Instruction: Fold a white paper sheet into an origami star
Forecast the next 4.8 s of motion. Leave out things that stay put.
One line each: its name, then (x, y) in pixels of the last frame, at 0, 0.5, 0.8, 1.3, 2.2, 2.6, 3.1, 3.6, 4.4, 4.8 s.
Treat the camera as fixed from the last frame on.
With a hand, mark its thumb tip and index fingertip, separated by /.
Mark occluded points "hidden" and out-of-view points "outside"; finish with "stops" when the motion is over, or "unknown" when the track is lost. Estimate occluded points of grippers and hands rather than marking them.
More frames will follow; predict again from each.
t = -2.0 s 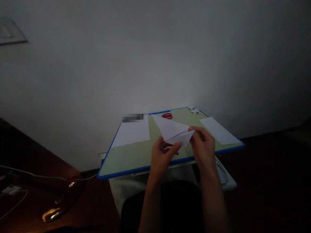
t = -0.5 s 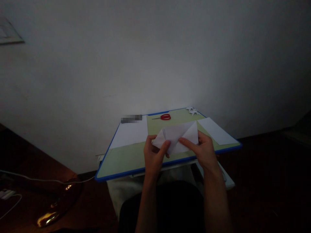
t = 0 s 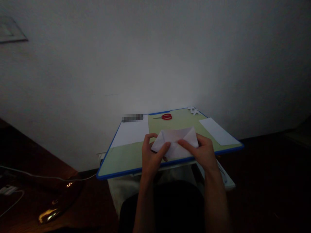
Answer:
folded white origami paper: (174, 142) (168, 142) (169, 142) (169, 144) (148, 137) (148, 137) (156, 146) (153, 149) (154, 150) (158, 156)
left hand: (170, 142)/(157, 140) (166, 138)/(159, 139) (163, 138)/(158, 135) (167, 140)/(163, 141) (142, 137)/(140, 142) (141, 137)/(139, 141) (155, 146)/(149, 136) (157, 142)/(149, 140) (158, 141)/(145, 139) (147, 148)/(149, 141)
right hand: (178, 140)/(180, 141) (180, 145)/(172, 136) (178, 150)/(172, 137) (172, 152)/(170, 136) (152, 140)/(159, 139) (152, 140)/(157, 144) (162, 146)/(162, 143) (160, 150)/(159, 140) (160, 146)/(159, 141) (162, 148)/(162, 148)

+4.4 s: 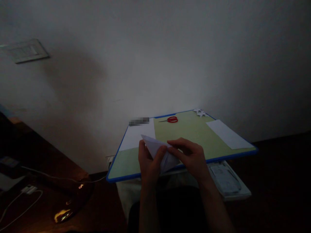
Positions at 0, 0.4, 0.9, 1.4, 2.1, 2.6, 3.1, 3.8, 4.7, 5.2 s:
folded white origami paper: (162, 153) (166, 159) (167, 159) (168, 157) (171, 162) (171, 160) (170, 158) stops
left hand: (166, 145)/(153, 142) (156, 151)/(157, 145) (155, 145)/(156, 144) (154, 144)/(153, 141) (152, 149)/(153, 147) (151, 148)/(157, 148) (151, 145)/(154, 144) (159, 148)/(157, 147) (155, 142)/(161, 151) (156, 141)/(157, 156)
right hand: (168, 149)/(167, 145) (170, 151)/(170, 151) (173, 152)/(172, 151) (173, 151)/(172, 147) (176, 153)/(175, 152) (179, 153)/(177, 152) (179, 152)/(177, 151) (179, 151)/(177, 151) (176, 147)/(176, 147) (175, 147)/(173, 147)

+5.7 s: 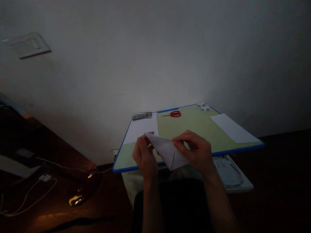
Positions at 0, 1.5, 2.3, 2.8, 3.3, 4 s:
folded white origami paper: (169, 152) (166, 156) (165, 153) (163, 150) (164, 144) (165, 140)
left hand: (140, 137)/(152, 136) (147, 136)/(153, 139) (146, 135)/(151, 143) (150, 135)/(154, 145) (152, 134)/(155, 148) (149, 136)/(157, 146)
right hand: (174, 143)/(173, 143) (172, 145)/(171, 146) (171, 145)/(169, 147) (170, 142)/(167, 142) (174, 138)/(171, 138) (175, 136)/(173, 135)

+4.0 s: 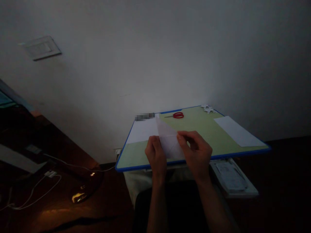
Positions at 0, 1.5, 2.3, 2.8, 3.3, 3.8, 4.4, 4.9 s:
folded white origami paper: (169, 140) (172, 162) (169, 161) (168, 153) (168, 146) (174, 134) (168, 138) (167, 138)
left hand: (154, 135)/(161, 146) (153, 136)/(159, 141) (150, 134)/(152, 151) (146, 135)/(158, 146) (156, 134)/(160, 149) (182, 144)/(168, 127) (157, 134)/(163, 144) (164, 134)/(165, 137)
right hand: (179, 137)/(178, 136) (173, 149)/(175, 155) (168, 149)/(171, 156) (171, 145)/(172, 150) (173, 140)/(173, 144) (180, 132)/(180, 132) (176, 141)/(178, 139) (176, 138)/(172, 131)

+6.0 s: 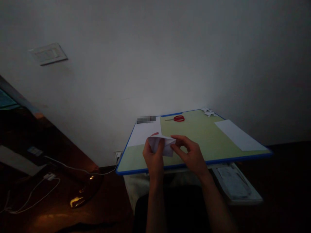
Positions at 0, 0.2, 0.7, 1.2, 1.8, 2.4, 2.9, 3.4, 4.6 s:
folded white origami paper: (163, 144) (164, 145) (167, 144) (168, 148) (172, 149) (173, 151) (173, 150) (173, 149) (170, 145)
left hand: (162, 139)/(157, 134) (164, 139)/(157, 134) (172, 143)/(162, 132) (170, 142)/(164, 134) (176, 146)/(171, 135) (177, 148)/(173, 137) (177, 147)/(172, 135) (177, 147)/(173, 136) (177, 145)/(170, 140)
right hand: (172, 145)/(170, 138) (171, 146)/(170, 138) (174, 143)/(172, 138) (177, 144)/(168, 135) (178, 144)/(172, 131) (178, 145)/(171, 133) (177, 143)/(171, 135) (178, 142)/(171, 135) (178, 141)/(172, 130)

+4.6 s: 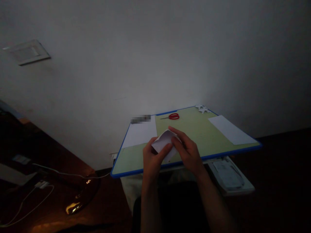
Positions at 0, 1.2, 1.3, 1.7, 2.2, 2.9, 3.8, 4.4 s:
folded white origami paper: (165, 144) (164, 143) (164, 143) (164, 142) (167, 142) (168, 142) (173, 144) (172, 144)
left hand: (172, 144)/(165, 139) (167, 142)/(162, 138) (167, 142)/(163, 139) (158, 140)/(158, 133) (158, 143)/(160, 132) (166, 141)/(164, 141) (171, 146)/(173, 142) (170, 145)/(173, 141)
right hand: (172, 139)/(167, 129) (169, 147)/(166, 131) (170, 147)/(166, 132) (170, 146)/(165, 131) (171, 141)/(168, 130) (171, 143)/(170, 133) (173, 144)/(177, 142) (174, 142)/(175, 141)

